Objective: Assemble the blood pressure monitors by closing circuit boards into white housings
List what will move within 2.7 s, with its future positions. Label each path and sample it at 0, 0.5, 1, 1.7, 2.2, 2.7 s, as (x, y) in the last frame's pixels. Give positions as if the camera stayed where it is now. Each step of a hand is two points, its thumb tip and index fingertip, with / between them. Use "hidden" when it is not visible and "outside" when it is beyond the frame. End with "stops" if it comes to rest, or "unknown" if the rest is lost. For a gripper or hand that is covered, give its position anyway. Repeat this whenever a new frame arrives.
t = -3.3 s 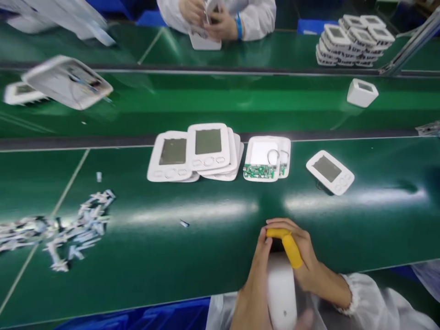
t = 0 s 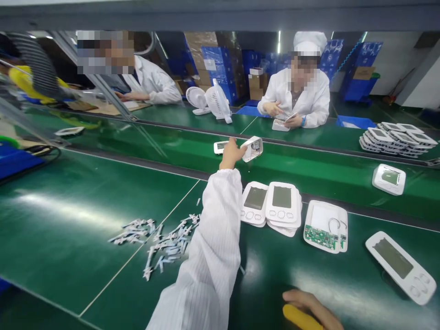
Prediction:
white housing with wires: (252, 148) (245, 145) (345, 153) (366, 251) (326, 274) (292, 293)
white display panel with circuit board: (221, 147) (221, 147) (221, 147) (239, 150) (246, 151) (236, 132)
left hand: (247, 144)/(241, 140) (241, 139)/(242, 143) (333, 154)/(331, 163) (281, 130)/(282, 139) (253, 156)/(250, 152) (232, 128)/(235, 134)

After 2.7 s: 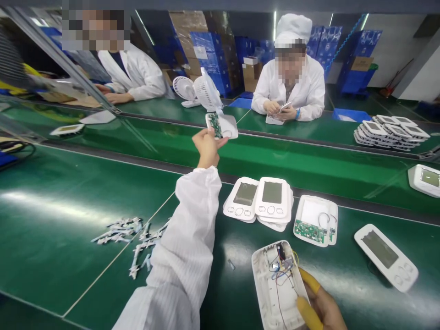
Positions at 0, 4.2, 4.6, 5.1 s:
white housing with wires: (280, 286) (357, 314) (357, 314) (330, 286)
white display panel with circuit board: (222, 126) (383, 271) (298, 235) (303, 322)
left hand: (218, 121)/(223, 128) (385, 275)/(375, 268) (307, 235)/(303, 222) (296, 312)/(288, 326)
right hand: (298, 303)/(287, 275) (369, 247)/(368, 213) (354, 251)/(344, 228) (329, 275)/(320, 265)

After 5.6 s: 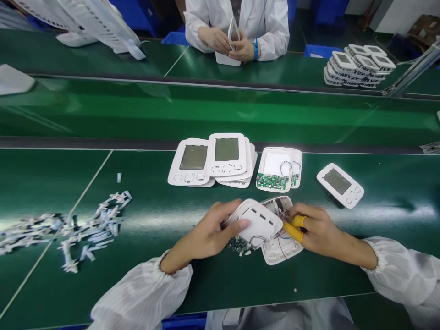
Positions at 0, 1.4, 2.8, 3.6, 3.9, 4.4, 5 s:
white housing with wires: (282, 231) (284, 224) (281, 219) (273, 203) stops
white display panel with circuit board: (253, 225) (255, 217) (268, 265) (271, 256) (265, 252) (267, 249) (268, 244)
left hand: (251, 219)/(244, 228) (249, 206)/(235, 181) (264, 244)/(267, 254) (278, 240)/(287, 243) (272, 234)/(277, 246) (269, 238)/(269, 252) (267, 232)/(278, 219)
right hand: (286, 224)/(293, 232) (290, 217)/(287, 206) (286, 219)/(281, 211) (285, 246)/(267, 229) (287, 254)/(265, 236) (278, 243)/(271, 239) (282, 227)/(278, 224)

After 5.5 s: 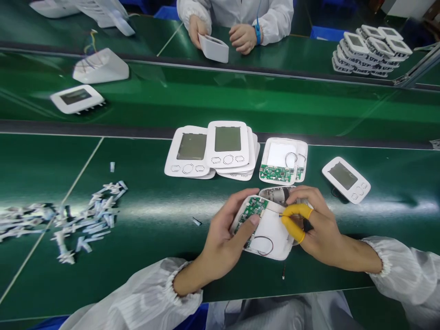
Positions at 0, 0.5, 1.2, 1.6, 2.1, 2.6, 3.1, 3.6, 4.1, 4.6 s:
white display panel with circuit board: (265, 228) (270, 243) (266, 233) (271, 233) (271, 232) (277, 235) (277, 236) (279, 231) (277, 226) (270, 224)
left hand: (258, 212)/(256, 192) (266, 219)/(271, 200) (264, 220)/(264, 200) (265, 223)/(264, 202) (265, 222)/(264, 202) (269, 226)/(271, 205) (268, 229)/(272, 206) (270, 220)/(276, 205) (269, 218)/(274, 203) (266, 215)/(268, 200)
right hand: (287, 216)/(286, 216) (290, 212)/(290, 209) (288, 223)/(283, 224) (283, 223)/(280, 224) (285, 223)/(279, 225) (289, 220)/(281, 221) (285, 222)/(278, 223) (281, 217)/(278, 216) (281, 212)/(277, 213) (277, 211)/(272, 214)

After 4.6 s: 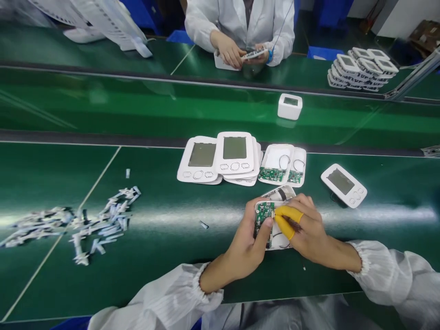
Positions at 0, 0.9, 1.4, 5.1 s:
white housing with wires: (280, 196) (283, 198) (289, 208) (289, 208)
left hand: (270, 217)/(272, 203) (269, 216)/(268, 196) (268, 214)/(267, 194) (269, 221)/(269, 207)
right hand: (280, 213)/(276, 215) (291, 222)/(285, 215) (312, 260)/(293, 260) unknown

